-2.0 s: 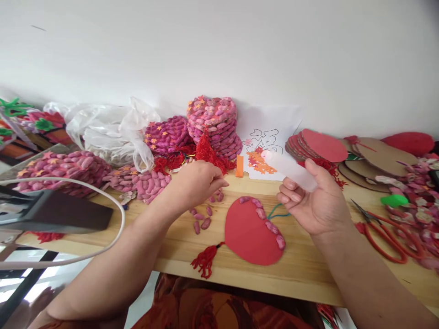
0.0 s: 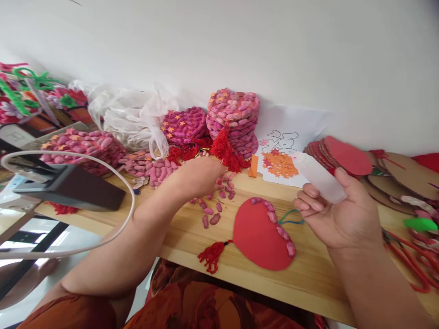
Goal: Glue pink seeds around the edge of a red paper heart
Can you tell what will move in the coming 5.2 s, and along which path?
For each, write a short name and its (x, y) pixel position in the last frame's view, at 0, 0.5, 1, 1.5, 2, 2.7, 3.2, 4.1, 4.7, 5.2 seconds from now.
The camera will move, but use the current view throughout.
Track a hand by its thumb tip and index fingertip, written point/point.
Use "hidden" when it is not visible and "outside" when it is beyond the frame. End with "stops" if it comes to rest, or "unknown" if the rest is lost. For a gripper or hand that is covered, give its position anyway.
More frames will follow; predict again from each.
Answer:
left hand: (215, 181)/(216, 183) (215, 180)/(216, 182) (200, 163)/(207, 168) (193, 165)/(205, 167) (194, 167)/(199, 168) (195, 169)/(198, 167) (191, 172)/(200, 170) (191, 171)/(193, 172) (190, 174)/(188, 174) (213, 163)/(212, 162)
right hand: (330, 169)/(327, 182) (332, 169)/(330, 183) (330, 173)/(331, 186) (330, 175)/(331, 185) (329, 174)/(332, 185) (331, 174)/(330, 184) (330, 173)/(328, 180) (335, 171)/(336, 183) (342, 168)/(333, 180) (338, 169)/(335, 186)

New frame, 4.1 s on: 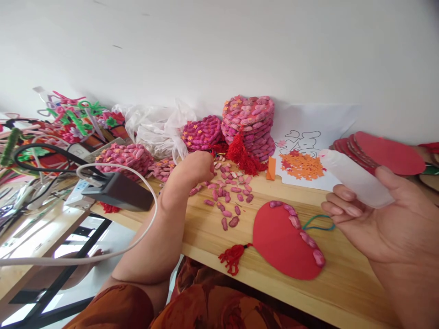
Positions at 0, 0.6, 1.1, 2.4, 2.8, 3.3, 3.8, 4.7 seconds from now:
translucent white glue bottle: (357, 179) (352, 175) (354, 181) (344, 195) (344, 194) (347, 198) (349, 192) (340, 201)
pink seed shell: hidden hidden (232, 161) (268, 178) (268, 178) (268, 181) (271, 182) (269, 170)
left hand: (209, 175)/(211, 176) (208, 178)/(206, 178) (230, 167)/(228, 166) (269, 186)/(262, 182) (269, 187)/(262, 183) (272, 187)/(264, 183) (273, 188)/(265, 184) (275, 176)/(263, 174)
right hand: (367, 170)/(369, 184) (375, 166)/(365, 181) (370, 168)/(368, 187) (343, 190)/(353, 188) (341, 190)/(353, 188) (343, 191)/(352, 190) (346, 188)/(357, 187) (333, 198)/(349, 193)

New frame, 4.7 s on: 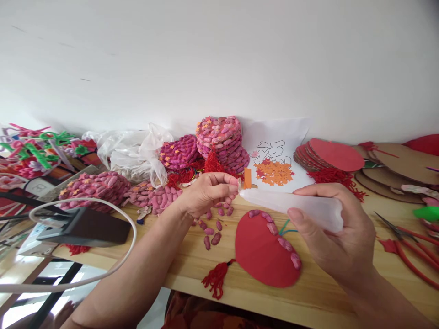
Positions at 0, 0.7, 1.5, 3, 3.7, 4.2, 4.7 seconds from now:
translucent white glue bottle: (294, 207) (294, 203) (298, 178) (305, 178) (304, 178) stops
pink seed shell: (238, 184) (238, 183) (282, 270) hidden hidden (294, 282) (291, 282)
left hand: (242, 189)/(235, 188) (241, 188)/(235, 186) (271, 269)/(277, 270) (287, 274)/(279, 274) (292, 269)/(275, 269) (286, 277)/(297, 281) (291, 281)/(304, 287)
right hand: (288, 205)/(300, 198) (290, 203)/(302, 197) (323, 166)/(314, 181) (342, 166)/(325, 184) (339, 167)/(325, 184) (341, 167)/(323, 182) (332, 170)/(321, 183)

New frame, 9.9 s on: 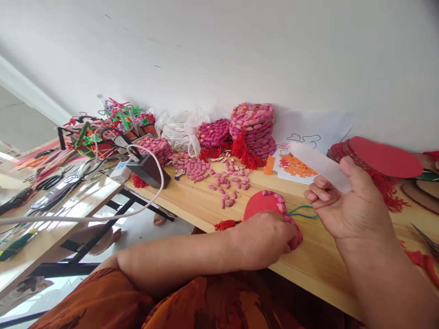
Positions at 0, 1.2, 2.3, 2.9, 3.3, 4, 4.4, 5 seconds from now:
translucent white glue bottle: (320, 166) hidden hidden hidden hidden (333, 166) (315, 171) (291, 177)
pink seed shell: hidden hidden hidden hidden (221, 158) (221, 161) (238, 159) (247, 171)
left hand: (289, 245)/(290, 250) (209, 163)/(216, 162) (222, 158)/(220, 162) (223, 163)/(223, 161) (221, 162)/(223, 163) (222, 162)/(221, 162) (238, 157)/(236, 164) (248, 169)/(245, 175)

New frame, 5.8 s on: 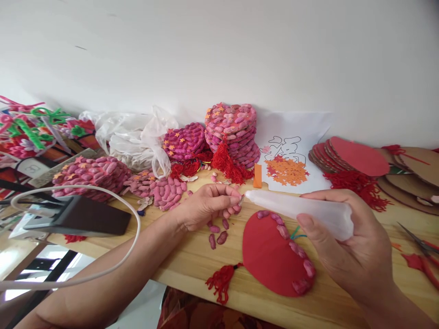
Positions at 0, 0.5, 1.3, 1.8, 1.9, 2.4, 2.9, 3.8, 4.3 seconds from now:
translucent white glue bottle: (302, 211) (300, 211) (292, 217) (291, 217) (292, 215) (292, 216) (299, 201) (312, 183) (327, 182)
pink seed shell: (240, 197) (240, 196) (239, 195) (238, 196) (239, 196) (238, 195) (236, 192) (256, 222) (253, 220)
left hand: (244, 201)/(237, 202) (245, 201)/(237, 202) (243, 197)/(236, 198) (243, 195)/(235, 197) (243, 195)/(235, 196) (243, 194)/(235, 196) (239, 192)/(233, 194) (252, 228)/(250, 228) (248, 222)/(246, 221)
right hand: (300, 210)/(310, 205) (297, 208)/(308, 204) (291, 218)/(299, 207) (288, 220)/(297, 206) (289, 219)/(297, 206) (290, 219)/(299, 207) (306, 198)/(308, 200) (341, 172)/(320, 190) (375, 170)/(338, 192)

